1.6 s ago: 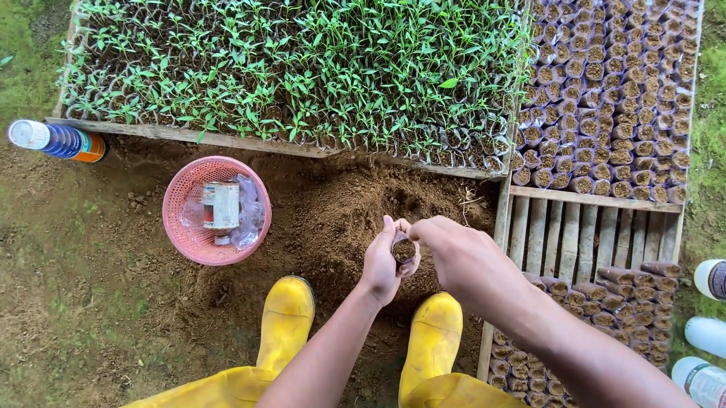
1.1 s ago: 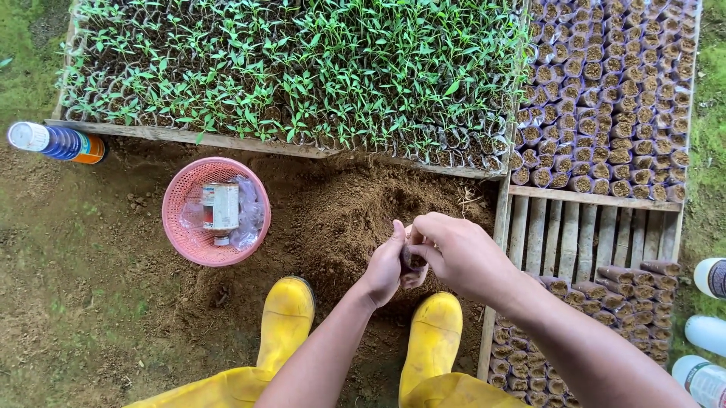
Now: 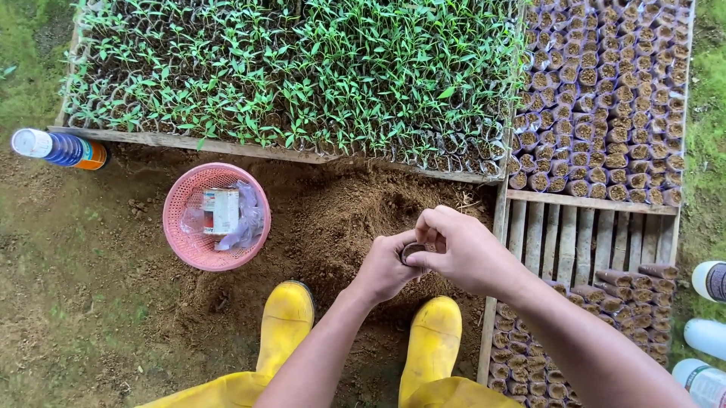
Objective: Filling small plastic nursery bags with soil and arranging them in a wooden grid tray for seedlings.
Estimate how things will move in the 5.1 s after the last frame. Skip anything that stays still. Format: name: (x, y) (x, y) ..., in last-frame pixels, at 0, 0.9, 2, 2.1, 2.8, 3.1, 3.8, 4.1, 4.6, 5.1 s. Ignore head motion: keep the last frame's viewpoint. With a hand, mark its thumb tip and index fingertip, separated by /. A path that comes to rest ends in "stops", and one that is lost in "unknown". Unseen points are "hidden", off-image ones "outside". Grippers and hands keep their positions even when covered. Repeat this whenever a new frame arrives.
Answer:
left hand: (437, 266)/(429, 264) (413, 248)/(421, 239) (425, 256)/(426, 245) (428, 253)/(430, 243) (423, 264)/(430, 247) (424, 262)/(431, 246) (427, 259)/(429, 257) (422, 261)/(428, 245) (424, 260)/(429, 247) (439, 245)/(435, 242)
right hand: (414, 257)/(425, 244) (409, 251)/(406, 250) (415, 263)/(420, 264) (425, 250)/(422, 255) (420, 253)/(418, 262) (414, 260)/(420, 262) (417, 250)/(427, 260) (414, 250)/(425, 257) (416, 254)/(422, 252) (408, 248)/(428, 234)

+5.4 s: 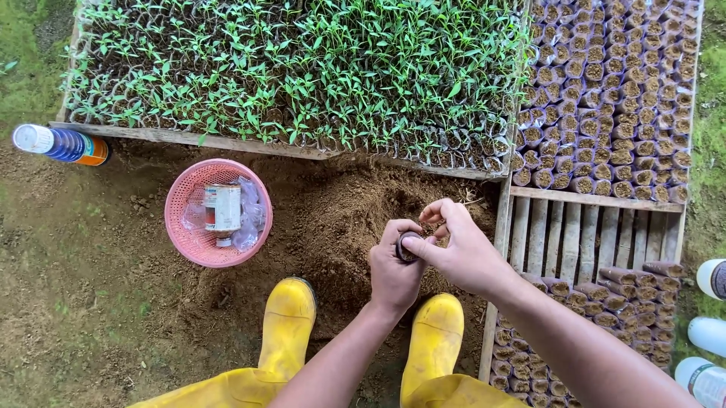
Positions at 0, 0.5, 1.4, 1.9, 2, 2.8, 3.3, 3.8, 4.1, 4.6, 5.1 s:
small plastic nursery bag: (407, 247) (413, 250) (416, 251) (414, 249) (414, 249) (399, 239) (396, 239) (395, 238) (395, 238) (394, 237) (404, 246)
left hand: (436, 237)/(424, 234) (445, 249)/(441, 239) (437, 263)/(441, 249) (434, 258)/(433, 246) (431, 257)/(431, 247) (421, 237)/(416, 229) (425, 237)/(416, 228) (426, 236)/(418, 228) (425, 236)/(417, 228) (423, 234)/(416, 227) (433, 251)/(429, 242)
right hand: (408, 242)/(422, 222) (403, 252)/(415, 212) (414, 251)/(417, 212) (411, 243)/(416, 212) (410, 244)/(413, 211) (417, 258)/(408, 255) (430, 237)/(416, 231) (435, 234)/(418, 232) (436, 239)/(419, 224) (432, 246)/(421, 239) (423, 243)/(403, 245)

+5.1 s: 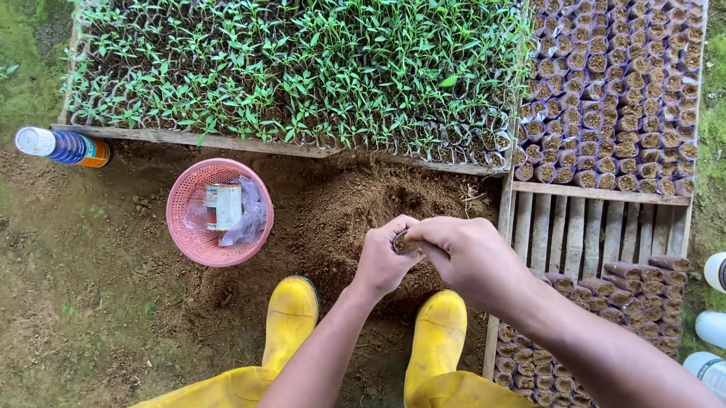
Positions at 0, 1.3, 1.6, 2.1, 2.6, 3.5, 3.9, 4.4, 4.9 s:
right hand: (423, 240)/(402, 242) (421, 238)/(412, 235) (448, 212)/(435, 209) (415, 247)/(409, 238) (421, 244)/(421, 244) (421, 243)/(427, 251) (429, 245)/(424, 252) (424, 253)/(419, 247) (423, 254)/(426, 255)

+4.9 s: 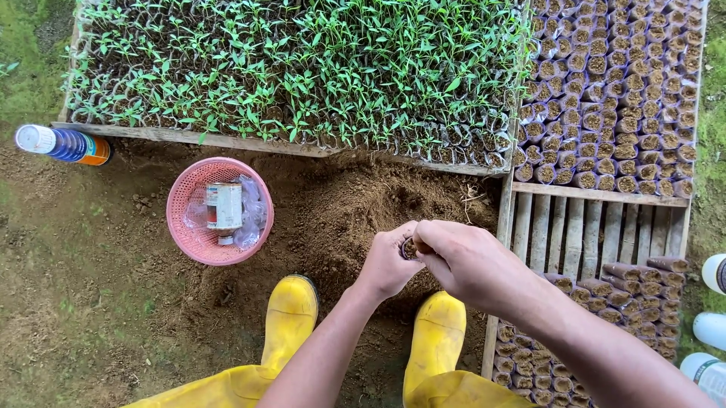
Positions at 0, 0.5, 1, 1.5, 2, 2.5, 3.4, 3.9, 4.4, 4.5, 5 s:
left hand: (425, 256)/(423, 250) (430, 253)/(436, 243) (426, 259)/(429, 252) (427, 259)/(427, 253) (430, 257)/(434, 250) (433, 259)/(436, 251) (449, 260)/(444, 228) (443, 257)/(439, 227) (437, 262)/(439, 246) (441, 260)/(442, 246) (425, 244)/(433, 220)
right hand: (423, 253)/(426, 254) (435, 244)/(420, 248) (414, 254)/(415, 255) (418, 259)/(417, 260) (430, 248)/(432, 259) (422, 251)/(426, 237) (419, 247)/(416, 202) (417, 245)/(413, 204) (413, 257)/(412, 211) (414, 258)/(415, 214) (414, 239)/(417, 204)

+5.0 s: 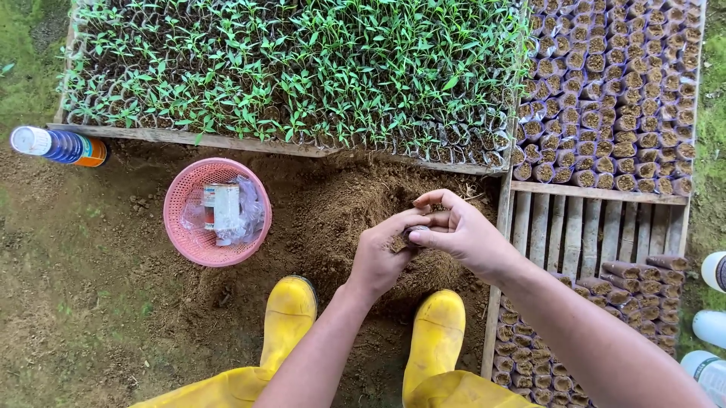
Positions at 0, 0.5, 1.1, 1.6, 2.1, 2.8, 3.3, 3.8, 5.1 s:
left hand: (423, 245)/(431, 220) (418, 235)/(418, 215) (422, 236)/(427, 214) (421, 234)/(421, 214) (421, 239)/(424, 217) (424, 247)/(427, 222) (432, 249)/(433, 223) (429, 251)/(431, 223) (422, 253)/(430, 233)
right hand: (412, 239)/(415, 204) (430, 229)/(418, 232) (418, 248)/(417, 248) (445, 224)/(423, 222) (438, 230)/(414, 228) (441, 232)/(423, 232) (427, 235)/(437, 226) (445, 217)/(432, 219) (449, 238)/(429, 239)

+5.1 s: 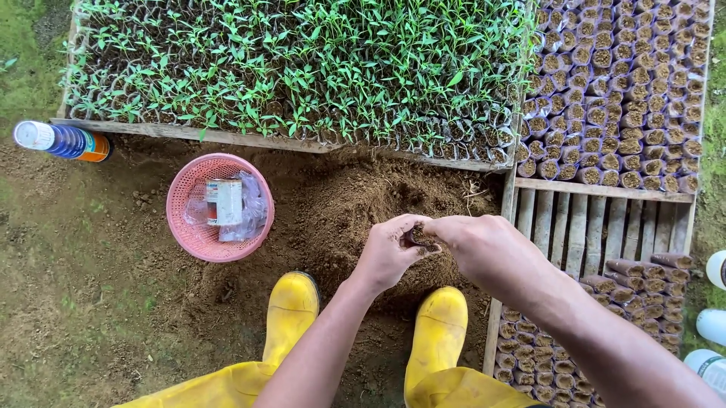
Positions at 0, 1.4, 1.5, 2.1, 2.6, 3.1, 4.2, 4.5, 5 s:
left hand: (425, 250)/(433, 230) (441, 249)/(443, 226) (440, 250)/(444, 227) (432, 247)/(438, 222) (417, 236)/(421, 215) (426, 237)/(421, 212) (430, 243)/(432, 215) (429, 243)/(431, 217) (437, 242)/(438, 219)
right hand: (453, 234)/(432, 236) (421, 245)/(424, 198) (423, 241)/(422, 198) (422, 240)/(418, 197) (443, 233)/(432, 233) (438, 244)/(428, 242) (444, 231)/(433, 235) (444, 229)/(430, 234) (425, 236)/(441, 227)

